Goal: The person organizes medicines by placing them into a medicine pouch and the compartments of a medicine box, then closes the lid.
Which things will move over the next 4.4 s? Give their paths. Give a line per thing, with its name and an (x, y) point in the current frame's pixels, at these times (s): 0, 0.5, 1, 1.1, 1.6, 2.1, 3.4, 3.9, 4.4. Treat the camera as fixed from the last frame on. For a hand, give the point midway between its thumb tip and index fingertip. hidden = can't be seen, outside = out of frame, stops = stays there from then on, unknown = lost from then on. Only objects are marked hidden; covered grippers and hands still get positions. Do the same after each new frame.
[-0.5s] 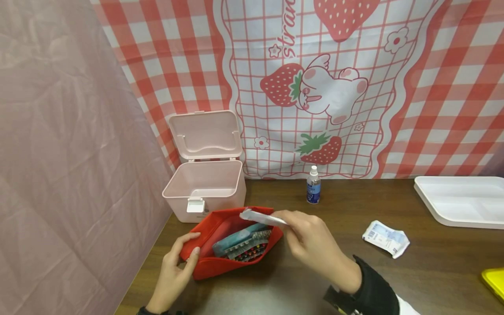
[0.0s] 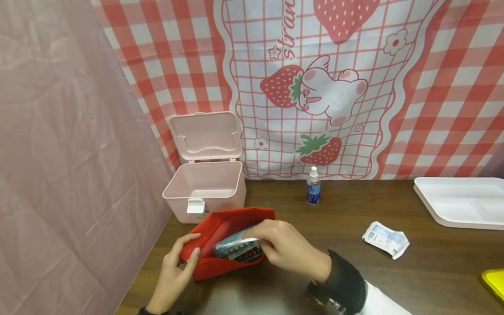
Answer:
right hand: (257, 239) (249, 235) (250, 232) (250, 231) (249, 231) (254, 228) stops

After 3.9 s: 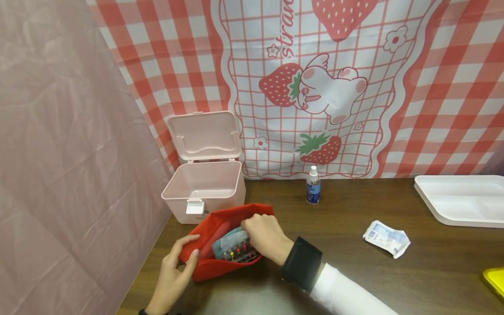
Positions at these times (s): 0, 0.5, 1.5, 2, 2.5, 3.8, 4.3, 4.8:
crinkled white sachet: (387, 239) (387, 239) (387, 239) (387, 239) (373, 233) (352, 220) (304, 225) (261, 228)
right hand: (253, 232) (255, 229) (319, 222) (355, 227) (381, 235) (362, 223) (317, 226) (278, 226)

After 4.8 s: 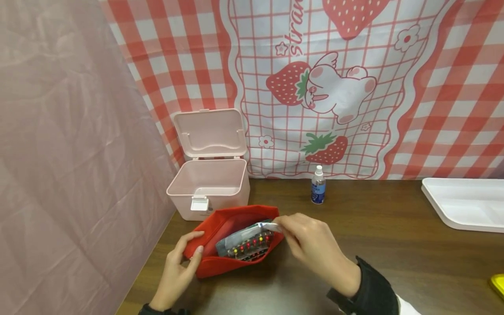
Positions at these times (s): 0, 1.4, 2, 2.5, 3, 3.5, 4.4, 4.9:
crinkled white sachet: (269, 227) (239, 236) (238, 236) (241, 236) (242, 235) (248, 235) stops
right hand: (283, 226) (253, 230) (256, 231) (260, 233) (259, 228) (260, 214) (298, 186) (314, 178)

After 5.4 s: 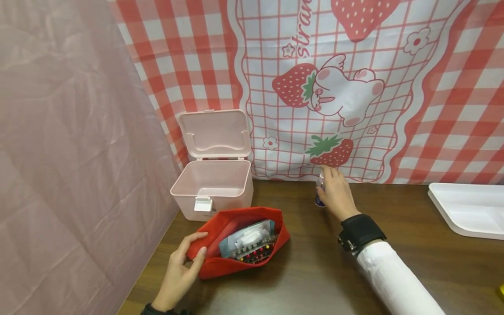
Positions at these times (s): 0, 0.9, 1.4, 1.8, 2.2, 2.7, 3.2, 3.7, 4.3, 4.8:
small blue spray bottle: (320, 192) (322, 193) (318, 200) (309, 200) (300, 192) (281, 208) (247, 238) (234, 246) (230, 255) (234, 255)
right hand: (324, 176) (328, 183) (321, 188) (312, 187) (305, 183) (285, 197) (252, 226) (237, 242) (236, 251) (241, 253)

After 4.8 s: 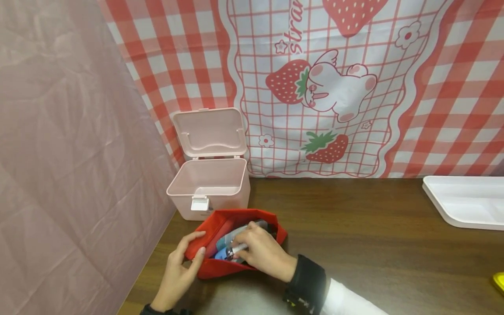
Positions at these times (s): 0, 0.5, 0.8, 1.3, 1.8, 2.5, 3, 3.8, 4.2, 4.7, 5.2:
red zippered pouch: (234, 242) (233, 243) (234, 243) (234, 242) (235, 242) (238, 241) (251, 246) (263, 245) stops
small blue spray bottle: (229, 253) (229, 254) (230, 252) (266, 246) stops
left hand: (210, 240) (210, 240) (210, 240) (210, 239) (210, 239) (206, 240) (218, 244) (229, 241) stops
right hand: (238, 251) (241, 250) (247, 244) (275, 228) (276, 220) (288, 217) (302, 214) (311, 209) (292, 225) (275, 256) (280, 252)

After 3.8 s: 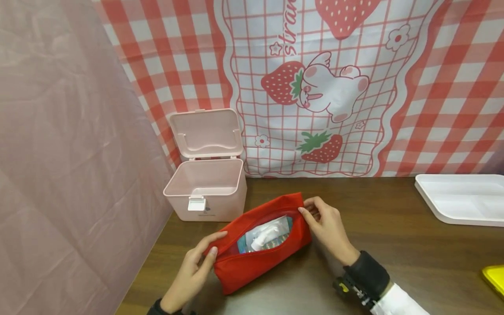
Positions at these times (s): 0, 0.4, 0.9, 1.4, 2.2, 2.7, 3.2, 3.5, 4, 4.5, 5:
right hand: (306, 207) (288, 223) (272, 253) (276, 250) (258, 250) (236, 262) (222, 270) (222, 268) (221, 265) (226, 264) (232, 261)

